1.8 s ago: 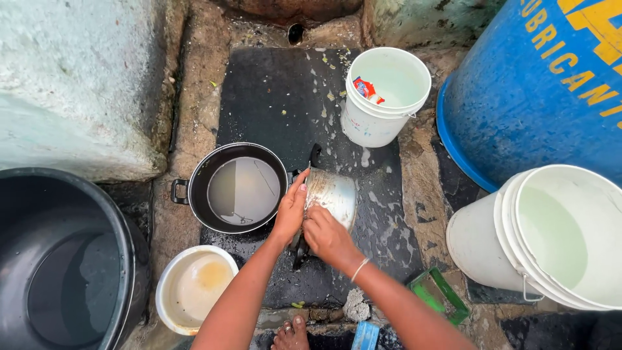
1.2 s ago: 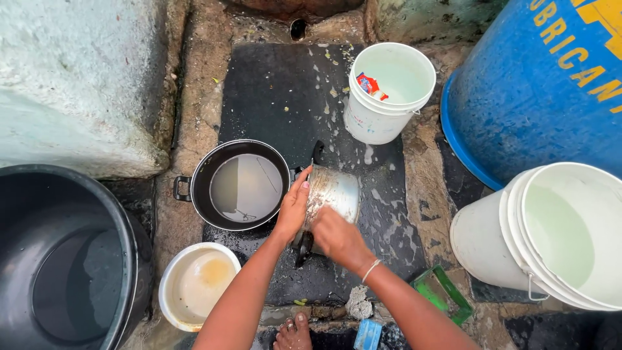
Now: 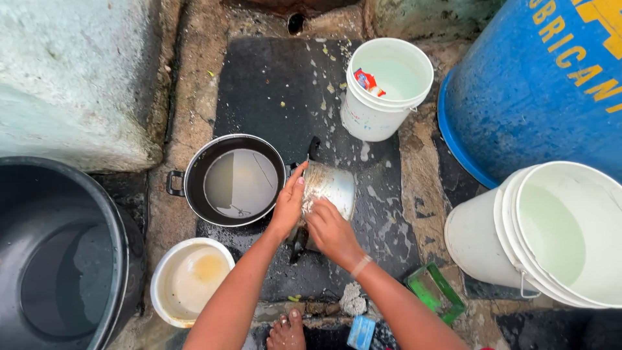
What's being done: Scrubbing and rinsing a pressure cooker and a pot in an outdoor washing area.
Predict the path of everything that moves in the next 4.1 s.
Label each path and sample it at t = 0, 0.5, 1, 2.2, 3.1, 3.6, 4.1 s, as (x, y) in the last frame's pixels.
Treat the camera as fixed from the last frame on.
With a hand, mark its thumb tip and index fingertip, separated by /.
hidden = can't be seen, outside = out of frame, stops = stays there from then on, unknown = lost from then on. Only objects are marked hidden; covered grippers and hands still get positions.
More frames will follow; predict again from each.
right hand: (309, 224)/(308, 216) (305, 219)/(307, 214) (324, 232)/(322, 224) (325, 210)/(328, 208) (322, 208)/(329, 211) (317, 227)/(315, 209) (312, 179)/(315, 165)

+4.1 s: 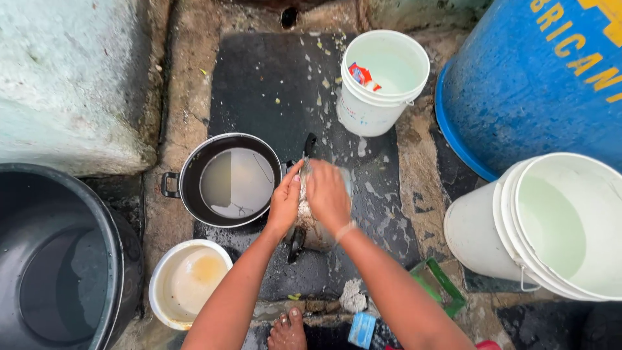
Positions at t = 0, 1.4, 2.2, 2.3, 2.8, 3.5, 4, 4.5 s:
steel wool scrubber: hidden hidden (313, 156) (315, 158) (321, 172) (303, 191) (316, 172) (329, 209)
left hand: (297, 177)/(303, 161) (288, 170)/(300, 161) (283, 191)/(292, 194) (284, 199)/(293, 215) (285, 198)/(298, 214) (283, 195)/(293, 216) (282, 191)/(291, 211) (293, 192)/(302, 212)
right hand: (309, 175)/(313, 161) (303, 199)/(301, 179) (316, 161)/(315, 151) (316, 160)/(318, 152) (312, 174)/(318, 162) (294, 196)/(299, 191) (306, 170)/(309, 165) (323, 210)/(326, 202)

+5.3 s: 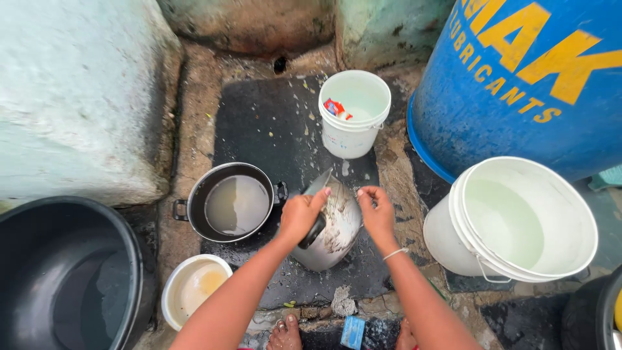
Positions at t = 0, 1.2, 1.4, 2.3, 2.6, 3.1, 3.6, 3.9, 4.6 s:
aluminium pressure cooker with black handles: (328, 226) (331, 239) (329, 242) (331, 243) (330, 244) (330, 248) (330, 245) (333, 247) (336, 249)
steel wool scrubber: (367, 199) (371, 213) (360, 232) (358, 223) (362, 226) hidden hidden hidden hidden
left hand: (328, 192)/(317, 216) (338, 195)/(324, 212) (339, 196)/(325, 213) (341, 194)/(327, 214) (341, 197)/(324, 215) (339, 189)/(326, 212) (341, 190)/(324, 213) (342, 190)/(327, 212) (345, 193)/(329, 214)
right hand: (360, 193)/(362, 192) (365, 212)/(363, 211) (356, 223)/(356, 222) (348, 220)/(352, 221) (353, 225)/(355, 221) (342, 216)/(343, 211) (355, 234)/(355, 227) (344, 218)/(349, 216) (347, 216)/(351, 212)

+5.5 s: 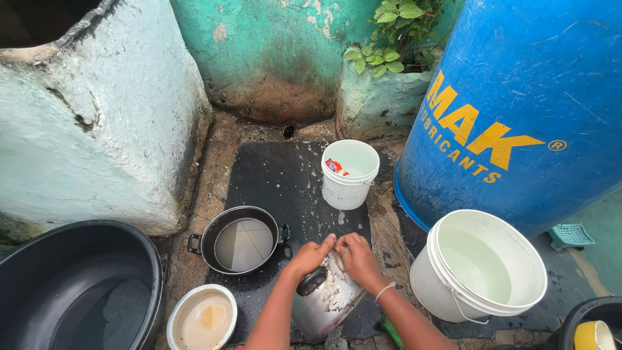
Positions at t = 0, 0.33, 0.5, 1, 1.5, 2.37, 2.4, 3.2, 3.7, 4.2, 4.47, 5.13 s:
aluminium pressure cooker with black handles: (327, 294) (326, 293) (322, 295) (325, 293) (326, 290) (336, 260) (336, 260) (332, 247) (336, 253) (332, 250) stops
left hand: (333, 236)/(321, 262) (331, 234)/(325, 258) (330, 233)/(325, 258) (328, 229)/(323, 253) (325, 228)/(320, 251) (313, 214)/(308, 213) (313, 214)/(308, 212) (308, 210)/(299, 208) (311, 211)/(303, 208) (306, 211)/(299, 208) stops
right hand: (338, 248)/(341, 245) (333, 252)/(335, 248) (326, 264)/(327, 260) (328, 262)/(328, 256) (330, 261)/(328, 255) (332, 223)/(334, 221) (332, 220)/(333, 219) (334, 228)/(335, 225) (334, 227)/(333, 222) (329, 229)/(328, 226) (333, 235)/(331, 231) (333, 240)/(332, 235)

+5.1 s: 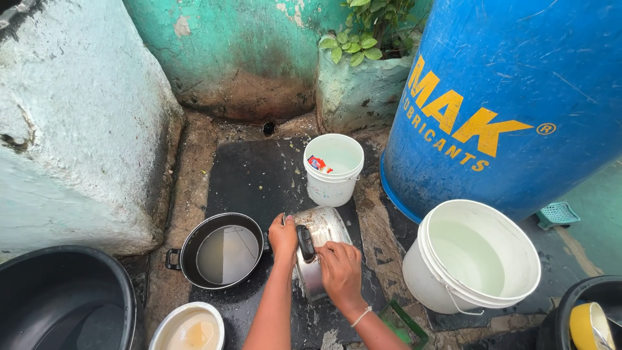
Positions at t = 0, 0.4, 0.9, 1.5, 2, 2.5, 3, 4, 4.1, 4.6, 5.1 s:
aluminium pressure cooker with black handles: (322, 251) (321, 248) (320, 237) (320, 238) (319, 243) (315, 245) (316, 250) (307, 253) (311, 250) (320, 253) (357, 241)
left hand: (290, 217)/(283, 214) (288, 214)/(281, 213) (278, 214)/(270, 215) (278, 215)/(270, 216) (283, 214)/(274, 214) (283, 213)/(276, 212) (283, 214)/(278, 212) (287, 212)/(289, 212) (290, 214)/(291, 213) (303, 210)/(309, 220) (356, 203)/(356, 211)
right hand: (319, 250)/(318, 245) (318, 240)/(321, 236) (314, 265)/(311, 256) (311, 262)/(310, 258) (316, 250)/(314, 246) (317, 234)/(317, 232) (320, 227)/(313, 214) (317, 253)/(314, 236) (333, 239)/(333, 225) (432, 205)/(425, 212) (459, 240)/(449, 238)

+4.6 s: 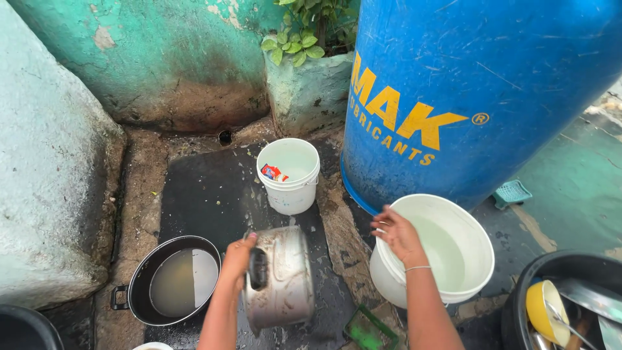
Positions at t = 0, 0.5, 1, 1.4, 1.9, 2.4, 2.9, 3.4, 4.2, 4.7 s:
aluminium pressure cooker with black handles: (278, 278) (316, 258) (327, 244) (319, 249) (310, 255) (310, 257) (305, 274) (296, 279) (295, 297) (291, 305)
left hand: (255, 235)/(263, 244) (311, 218)/(312, 226) (322, 217)/(317, 220) (316, 218)/(314, 227) (302, 232)/(298, 235) (282, 245)/(285, 256) (289, 258)/(291, 262) (292, 274)/(288, 256) (291, 346)/(307, 330) (306, 320)/(301, 305)
right hand: (388, 207)/(383, 216) (423, 235)/(414, 233) (390, 221)/(388, 219) (413, 216)/(399, 211) (400, 243)/(400, 241) (360, 223)/(348, 225) (428, 245)/(420, 242) (397, 225)/(394, 217) (387, 234)/(383, 231) (419, 229)/(407, 230)

